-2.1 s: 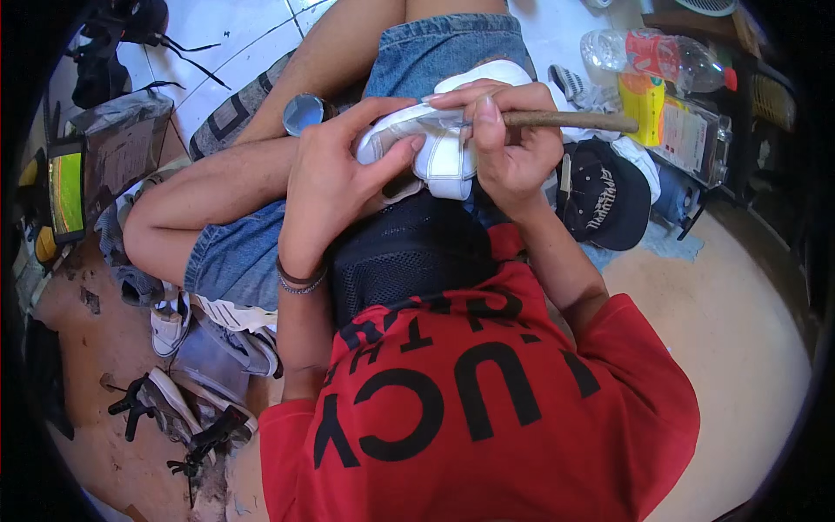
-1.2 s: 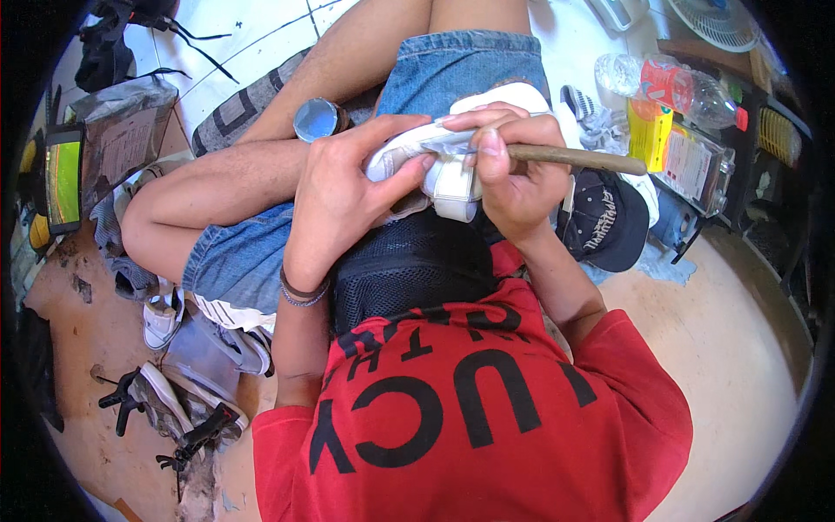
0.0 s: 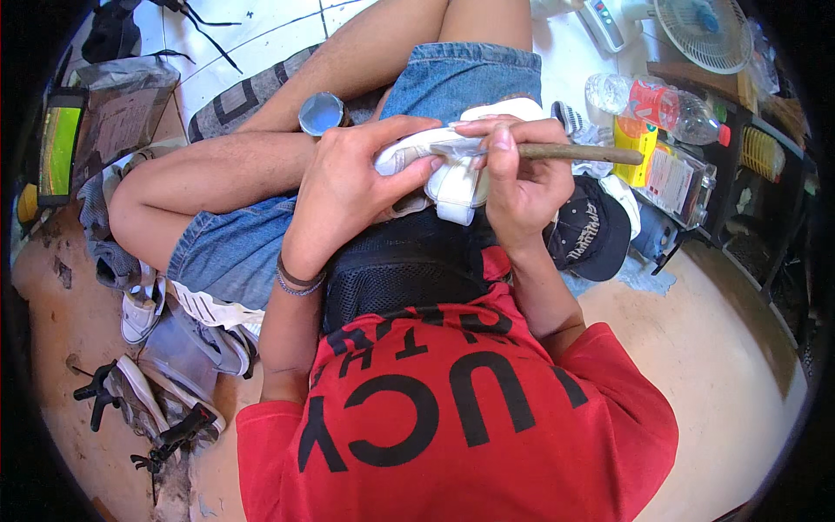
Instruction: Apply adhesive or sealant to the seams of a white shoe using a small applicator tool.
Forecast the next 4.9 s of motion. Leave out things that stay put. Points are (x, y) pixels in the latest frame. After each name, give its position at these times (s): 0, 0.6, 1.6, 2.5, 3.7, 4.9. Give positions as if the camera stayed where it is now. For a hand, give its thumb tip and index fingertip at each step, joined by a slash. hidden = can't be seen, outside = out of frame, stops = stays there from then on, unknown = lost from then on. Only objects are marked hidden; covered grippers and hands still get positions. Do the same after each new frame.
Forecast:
white strap shoe: (455, 157) (456, 156) (455, 155) (453, 156) (464, 150) (329, 173)
wooden-handled applicator tool: (538, 151) (541, 155) (538, 148) (537, 150) (582, 78) (434, 58)
left hand: (428, 165)/(426, 130) (427, 161)/(425, 129) (425, 161)/(423, 129) (422, 164)/(423, 133) (447, 140)/(431, 126) (199, 193)/(216, 202)
right hand: (492, 131)/(497, 133) (496, 134)/(506, 136) (495, 130)/(498, 129) (486, 130)/(495, 134) (568, 62)/(558, 60) (405, 52)/(398, 52)

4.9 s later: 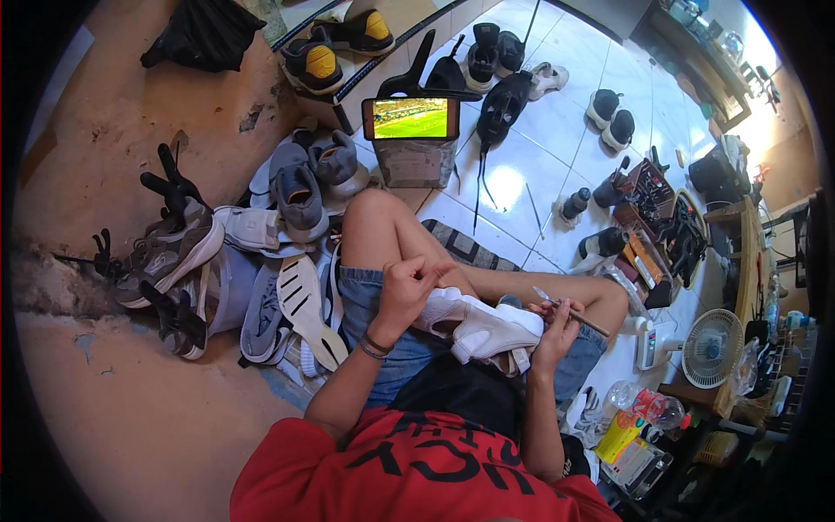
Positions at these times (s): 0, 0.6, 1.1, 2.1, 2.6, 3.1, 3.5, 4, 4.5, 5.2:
wooden-handled applicator tool: (573, 313) (564, 297) (560, 298) (557, 297) (555, 300) (550, 304) (549, 305) (555, 300) (631, 345) (576, 426)
left hand: (443, 263)/(434, 275) (466, 288)/(462, 283) (498, 279)/(500, 265) (513, 272)/(496, 279) (512, 279)/(501, 283) (514, 281)/(500, 290) (516, 266)/(499, 272) (500, 250)/(488, 260) (499, 249)/(487, 264) (424, 194)/(420, 217)
right hand: (565, 302)/(560, 299) (557, 286)/(555, 284) (549, 289)/(550, 286) (531, 289)/(534, 285) (528, 291)/(532, 288) (526, 297)/(531, 293) (526, 295)/(532, 290) (539, 291)/(542, 289) (628, 371)/(574, 397) (565, 434)/(516, 443)

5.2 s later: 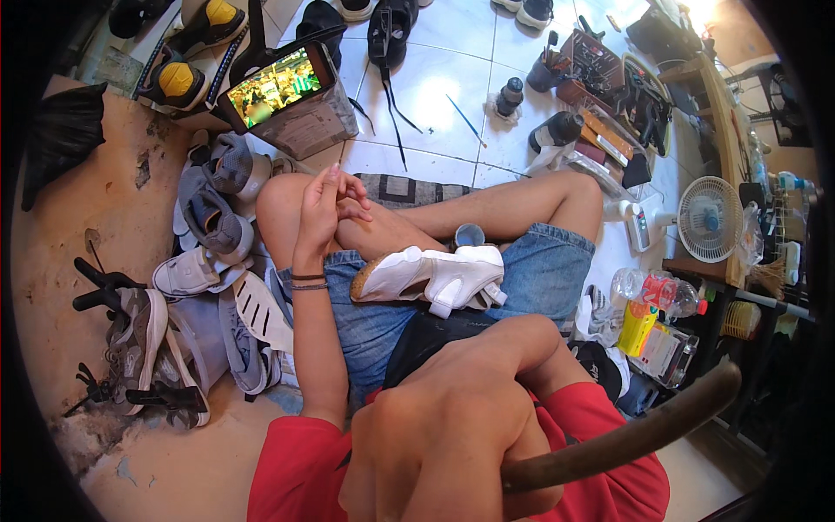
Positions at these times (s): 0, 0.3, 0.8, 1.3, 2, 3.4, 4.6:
white strap shoe: (432, 275) (432, 275) (432, 275) (432, 275) (449, 271) (438, 269) (449, 275)
wooden-handled applicator tool: (548, 470) (562, 434) (560, 269) (543, 213) (485, 227) (501, 223) (489, 213)
left hand: (334, 164)/(341, 190) (336, 166)/(347, 178) (337, 172)/(348, 190) (341, 173)/(352, 193) (393, 256)/(357, 259) (406, 255)/(370, 259) (418, 245)/(415, 242)
right hand: (524, 500)/(481, 490) (608, 441)/(502, 504) (595, 277)/(500, 313) (522, 208)/(520, 209) (472, 237)/(481, 227) (481, 234)/(491, 225) (478, 222)/(489, 210)

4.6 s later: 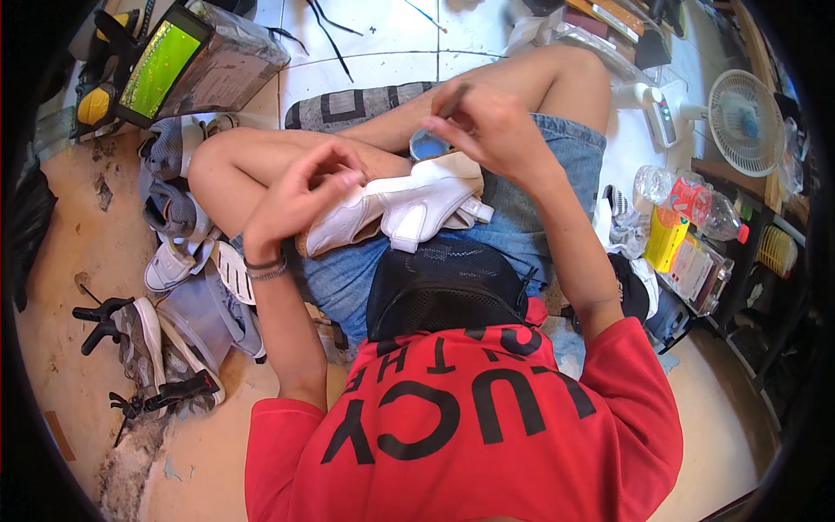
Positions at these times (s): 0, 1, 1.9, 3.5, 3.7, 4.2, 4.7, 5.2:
white strap shoe: (398, 206) (456, 216) (499, 230) (495, 235) stops
wooden-handled applicator tool: (444, 114) (578, 94) (591, 203) (574, 233) (579, 229) (592, 232) stops
left hand: (356, 174)/(359, 169) (436, 220)/(438, 184) (505, 206)/(487, 195) (502, 213)/(501, 194) (500, 216)/(498, 196) stops
right hand: (428, 128)/(445, 109) (614, 60)/(581, 86) (560, 195)/(570, 182) (538, 217)/(550, 214) (545, 220)/(555, 215) (572, 221)/(579, 223) (568, 212)/(571, 216) (579, 209)/(579, 221)

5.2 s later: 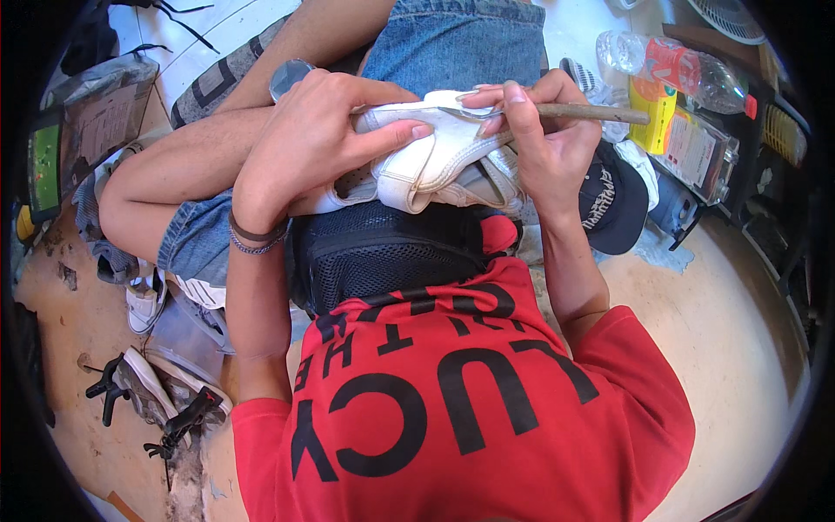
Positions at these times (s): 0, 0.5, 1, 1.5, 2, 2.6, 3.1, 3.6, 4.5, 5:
white strap shoe: (420, 153) (416, 156) (420, 155) (415, 157) (415, 156) (392, 155) (403, 150) (397, 150) (383, 157) (391, 157)
wooden-handled applicator tool: (541, 111) (541, 114) (547, 103) (541, 113) (538, 115) (524, 112) (549, 127) (550, 128) (539, 125) (545, 131)
left hand: (410, 132)/(398, 106) (407, 135)/(400, 108) (411, 133)/(400, 108) (415, 139)/(402, 113) (407, 138)/(403, 112) (394, 131)/(392, 101) outside outside/(561, 513) outside (556, 425)/(594, 429)
right hand: (507, 88)/(515, 105) (508, 95)/(515, 110) (511, 77)/(522, 104) (510, 88)/(517, 108) (504, 94)/(509, 111) (492, 96)/(497, 110) (518, 105)/(525, 121) (517, 102)/(520, 119) (505, 97)/(513, 117) (513, 98)/(520, 115)

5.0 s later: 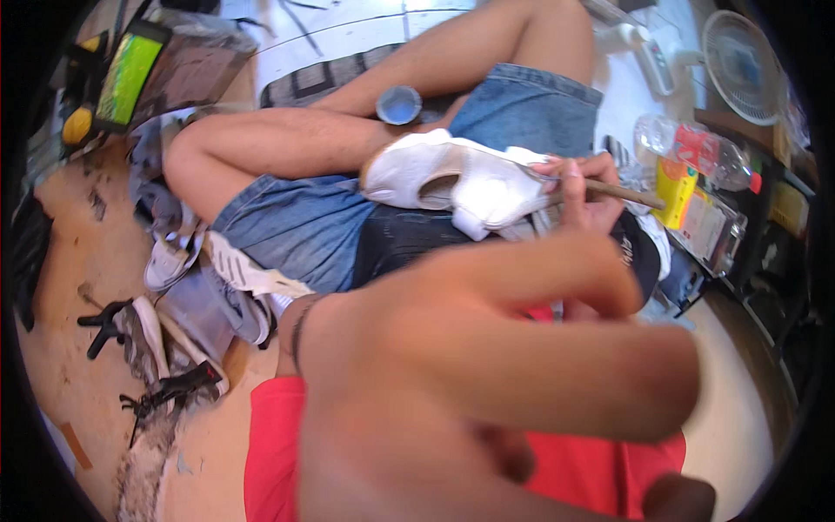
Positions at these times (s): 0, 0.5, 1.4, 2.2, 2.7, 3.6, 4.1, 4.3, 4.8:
white strap shoe: (465, 184) (484, 177) (493, 187) (488, 185) (490, 186) (463, 187) (470, 201) (476, 194) (501, 174)
wooden-handled applicator tool: (587, 185) (585, 178) (589, 208) (562, 205) (562, 204) (538, 162) (539, 180) (575, 174) (613, 156)
left hand: (601, 363)/(624, 376) (446, 160)/(440, 125) (481, 178)/(458, 145) (480, 176)/(456, 145) (481, 178)/(457, 146) (455, 153)/(461, 140) (463, 147)/(457, 146) (461, 142)/(452, 146) (416, 98)/(425, 141)
right hand: (568, 156)/(570, 171) (559, 156)/(562, 171) (561, 180)/(566, 191) (520, 179)/(537, 191) (523, 180)/(536, 189) (496, 151)/(505, 151) (500, 163)/(506, 159) (548, 156)/(554, 158) (604, 133)/(599, 134)

